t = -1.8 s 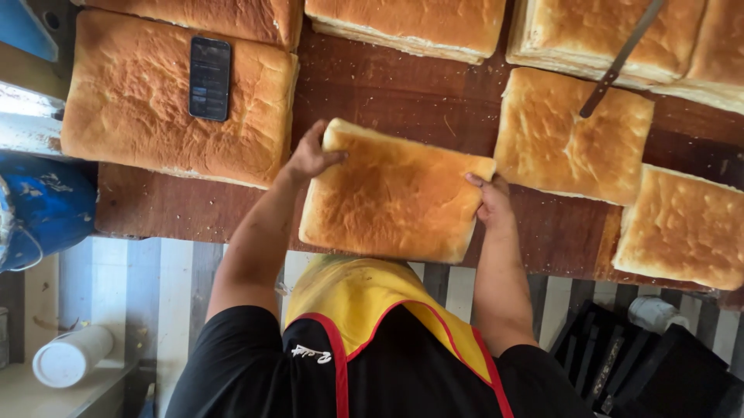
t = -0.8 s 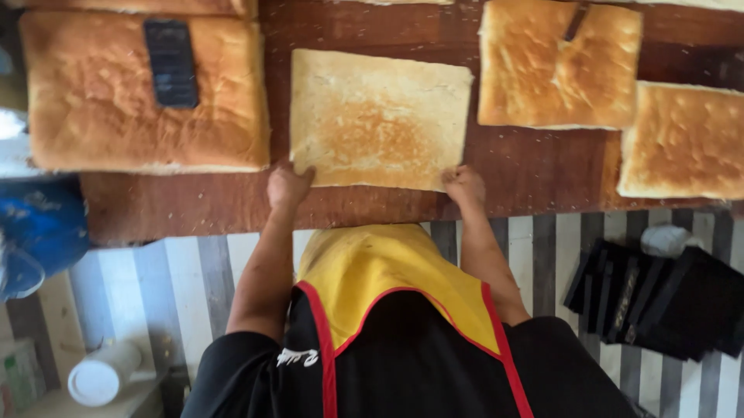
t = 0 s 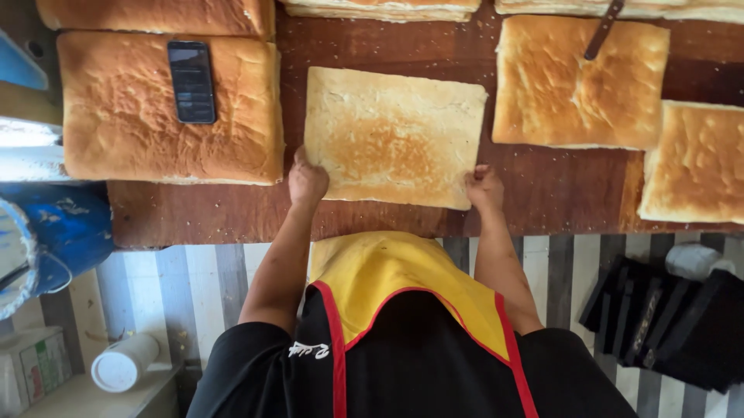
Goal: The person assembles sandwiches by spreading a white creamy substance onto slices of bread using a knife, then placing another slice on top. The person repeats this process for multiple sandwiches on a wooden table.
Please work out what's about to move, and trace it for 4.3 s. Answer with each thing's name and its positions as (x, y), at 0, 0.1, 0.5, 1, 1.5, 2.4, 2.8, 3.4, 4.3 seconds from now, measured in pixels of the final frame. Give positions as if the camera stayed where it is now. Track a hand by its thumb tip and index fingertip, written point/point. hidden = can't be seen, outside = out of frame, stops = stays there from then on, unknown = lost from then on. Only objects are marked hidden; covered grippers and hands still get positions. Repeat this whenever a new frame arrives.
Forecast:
bread sheet with pale underside: (394, 137) (395, 137) (394, 138) (397, 149) (395, 144) (361, 76) (359, 78) (359, 83) (383, 158)
left hand: (313, 167)/(301, 146) (316, 156)/(300, 138) (314, 143)/(295, 125) (319, 114)/(305, 99) (316, 157)/(302, 145) (303, 135)/(307, 142) (316, 126)/(313, 137) (294, 124)/(298, 139) (312, 209)/(312, 212)
right hand: (463, 173)/(474, 169) (465, 163)/(476, 160) (473, 145)/(482, 145) (470, 117)/(480, 112) (468, 143)/(487, 143) (435, 126)/(443, 121) (422, 132)/(417, 137) (443, 130)/(434, 139) (456, 216)/(464, 224)

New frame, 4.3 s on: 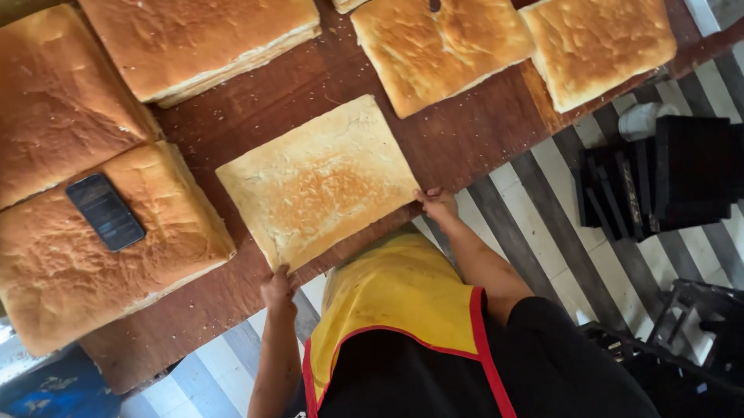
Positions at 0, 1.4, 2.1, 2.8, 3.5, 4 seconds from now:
bread sheet with pale underside: (319, 183) (317, 210) (317, 210) (317, 210) hidden hidden
golden bread sheet with cracked crust: (442, 44) (434, 55) (446, 82) (338, 115) (331, 178) (340, 180)
left hand: (287, 263)/(290, 265) (392, 104)/(382, 116) (413, 113)/(391, 103) (292, 211)/(262, 183) (292, 232)/(276, 231) (307, 243)/(285, 249)
right hand: (414, 193)/(425, 195) (478, 34)/(481, 31) (514, 72)/(502, 71) (460, 99)/(435, 88) (414, 167)/(408, 166) (405, 137)/(406, 132)

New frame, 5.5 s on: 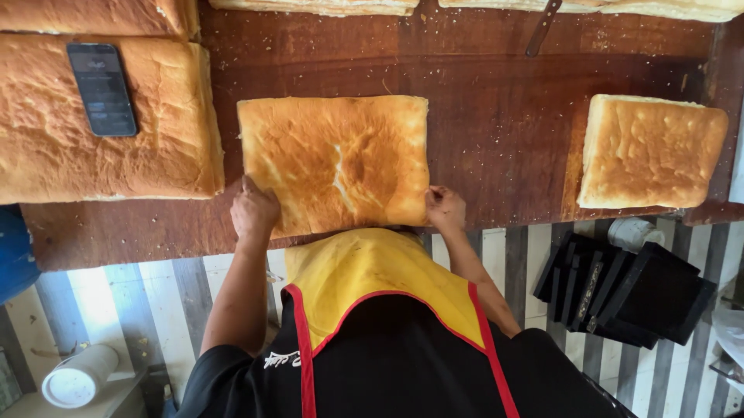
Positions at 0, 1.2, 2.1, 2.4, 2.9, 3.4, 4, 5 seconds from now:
golden bread sheet with cracked crust: (335, 163) (344, 154) (341, 178) (339, 173) (333, 175) (339, 166) (347, 160) (337, 176)
left hand: (265, 188)/(240, 176) (275, 182)/(247, 177) (260, 136)/(238, 128) (253, 138)/(232, 126) (247, 158)/(243, 151) (263, 212)/(249, 198) (269, 210)/(251, 199) (267, 208)/(270, 209)
right hand: (425, 190)/(430, 189) (430, 163)/(428, 160) (415, 137)/(428, 124) (414, 136)/(427, 127) (416, 159)/(428, 158) (424, 185)/(427, 180) (429, 198)/(439, 192) (416, 206)/(418, 186)

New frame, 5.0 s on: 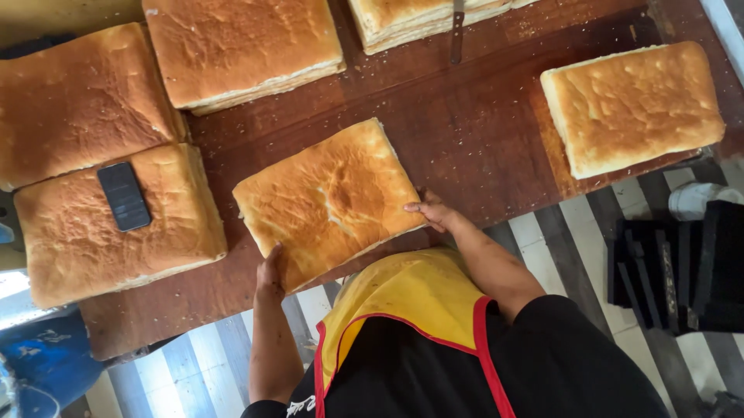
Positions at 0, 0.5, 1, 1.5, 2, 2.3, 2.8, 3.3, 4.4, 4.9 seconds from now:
golden bread sheet with cracked crust: (329, 202) (447, 138) (500, 52) (516, 36) outside (508, 57) (503, 62) (499, 64) (484, 69) (489, 57)
long bread knife with wooden handle: (457, 29) (457, 29) (457, 29) (459, 3) outside (492, 28) (421, 24) (414, 31) (423, 78) (453, 86)
left hand: (278, 245)/(285, 248) (353, 188)/(354, 191) (391, 115)/(385, 126) (451, 54)/(434, 50) (413, 41)/(408, 38) (412, 76)/(414, 72) (395, 87)/(388, 83) (400, 102)/(390, 99) (411, 178)/(406, 174) (425, 175)/(415, 174)
right hand: (405, 206)/(406, 189) (488, 180)/(486, 161) (520, 117)/(524, 102) (519, 143)/(526, 123) (529, 77)/(533, 62) (472, 71)/(464, 58) (464, 73)/(457, 60) (455, 86)/(446, 71) (518, 124)/(498, 140) (502, 97)/(491, 102)

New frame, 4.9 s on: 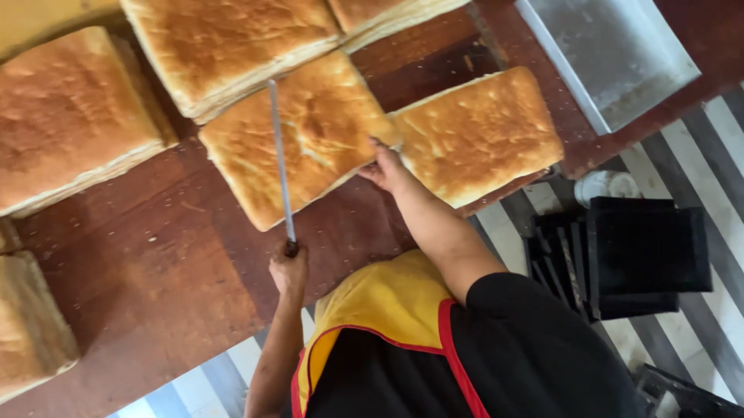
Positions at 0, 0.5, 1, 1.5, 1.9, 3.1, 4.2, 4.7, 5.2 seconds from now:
golden bread sheet with cracked crust: (300, 137) (275, 140) stops
golden bread sheet with dimpled crust: (477, 136) (458, 142) (458, 148) (457, 157) (441, 167) (356, 213) (243, 233) (200, 253) (208, 138)
white sliced bread sheet: hidden hidden hidden hidden hidden hidden (164, 210) (179, 272) (179, 272)
long bread knife with wooden handle: (281, 168) (255, 92) (249, 112) stops
left hand: (304, 243)/(295, 243) (296, 166)/(277, 155) (410, 206)/(395, 201) (406, 192)/(399, 195) (387, 196)/(386, 187) (289, 258)/(255, 244) (196, 298)/(192, 301) (151, 308)/(155, 285) (55, 128)/(97, 111)
right hand: (369, 137)/(364, 139) (520, 125)/(528, 119) (515, 140)/(528, 137) (518, 154)/(502, 158) (499, 177)/(488, 170) (429, 156)/(407, 133) (336, 232)/(344, 221) (293, 228)/(292, 220) unknown

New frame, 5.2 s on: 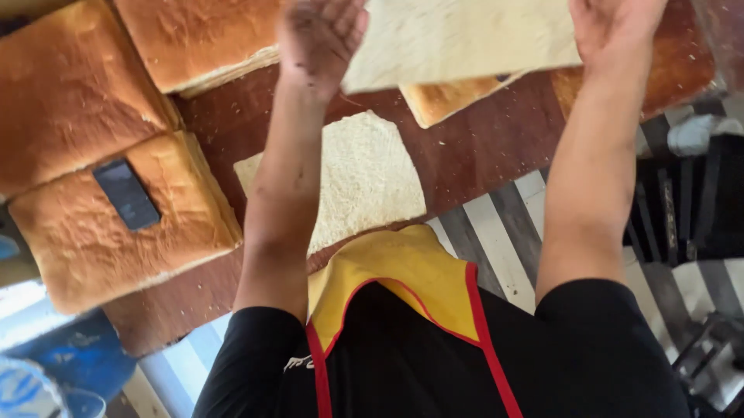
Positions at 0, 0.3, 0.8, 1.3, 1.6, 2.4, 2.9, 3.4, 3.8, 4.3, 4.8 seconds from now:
golden bread sheet with dimpled crust: (465, 35) (414, 12) stops
white sliced bread sheet: (355, 180) (355, 180) (319, 171) (320, 173) (325, 176) (327, 173) (384, 166) stops
left hand: outside (270, 152)/(278, 157) (301, 231)/(280, 239) (304, 222)/(290, 224) (302, 232)/(296, 228) (330, 205)/(306, 184) (288, 183)/(290, 176) (285, 280)/(284, 268) (179, 370)/(155, 374) (144, 354)/(152, 349) outside

